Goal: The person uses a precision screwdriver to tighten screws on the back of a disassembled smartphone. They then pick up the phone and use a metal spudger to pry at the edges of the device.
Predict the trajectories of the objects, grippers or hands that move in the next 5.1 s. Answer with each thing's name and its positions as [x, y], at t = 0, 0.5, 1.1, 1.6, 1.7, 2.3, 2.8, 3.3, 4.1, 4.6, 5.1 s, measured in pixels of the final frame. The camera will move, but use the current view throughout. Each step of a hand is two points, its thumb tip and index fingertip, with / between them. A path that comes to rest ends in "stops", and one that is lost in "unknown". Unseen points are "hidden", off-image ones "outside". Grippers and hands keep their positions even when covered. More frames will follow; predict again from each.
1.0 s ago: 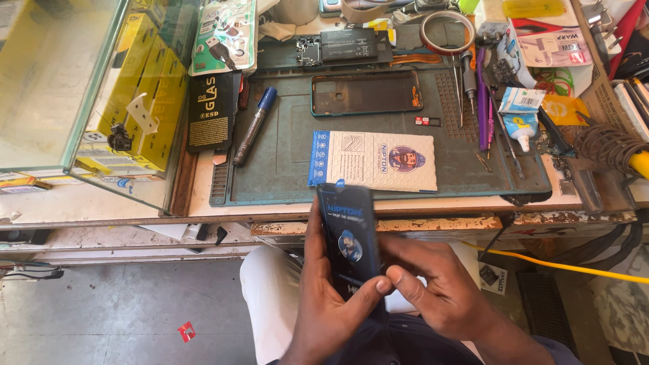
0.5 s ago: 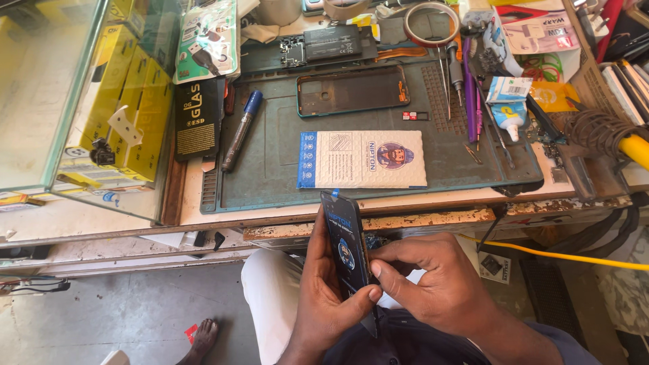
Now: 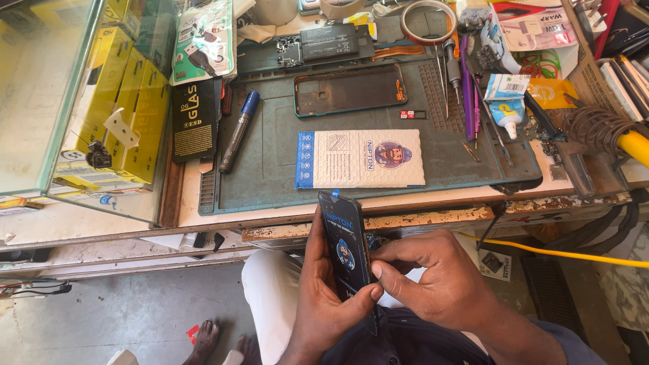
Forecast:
smartphone with Nipton screen film: [349, 260] [349, 259] [345, 258] [343, 252] [343, 248] [347, 237] [346, 246] stops
metal tweezers with perforated handle: [443, 81] [443, 81] [443, 81] [443, 81] [443, 81] [443, 81] [443, 81] [459, 85] [427, 225] [431, 227] [432, 226]
left hand: [377, 288]/[321, 206] [379, 291]/[318, 207] [377, 288]/[317, 206] [380, 275]/[315, 200] [381, 274]/[314, 200] [387, 264]/[305, 191] [384, 270]/[329, 199] [382, 266]/[326, 195] [375, 263]/[329, 195] [377, 264]/[330, 196] [380, 264]/[326, 198]
right hand: [377, 271]/[371, 268] [380, 274]/[372, 270] [381, 273]/[373, 269] [486, 112]/[491, 103] [477, 107]/[483, 98] [404, 206]/[396, 193] [467, 93]/[473, 79] [460, 100]/[472, 72] [403, 237]/[393, 229] [401, 241]/[391, 236] [400, 243]/[394, 235]

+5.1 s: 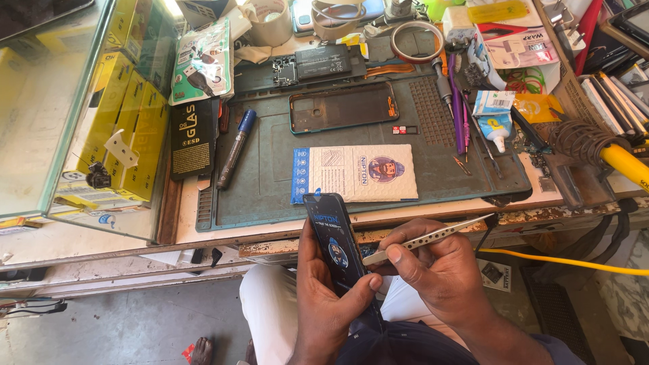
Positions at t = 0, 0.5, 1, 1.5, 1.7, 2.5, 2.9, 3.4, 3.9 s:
smartphone with Nipton screen film: [341, 259] [351, 253] [361, 232] [369, 240] [374, 244] [373, 241] [372, 238] [374, 230] [385, 249]
metal tweezers with perforated handle: [427, 238] [443, 233] [473, 255] [438, 264] [455, 212] [433, 213] [450, 260] [444, 302] [469, 232]
left hand: [377, 277]/[322, 211] [380, 280]/[331, 206] [309, 242]/[318, 198] [311, 241]/[331, 202] [318, 241]/[338, 204] [321, 240]/[340, 203] [319, 239]/[338, 200] [318, 233]/[336, 192] [336, 244]/[352, 206]
right hand: [397, 255]/[390, 248] [423, 238]/[406, 229] [450, 239]/[438, 221] [415, 245]/[409, 239] [431, 195]/[425, 196] [401, 223]/[418, 213] [421, 271]/[431, 265] [421, 317]/[425, 306] [432, 234]/[443, 230]

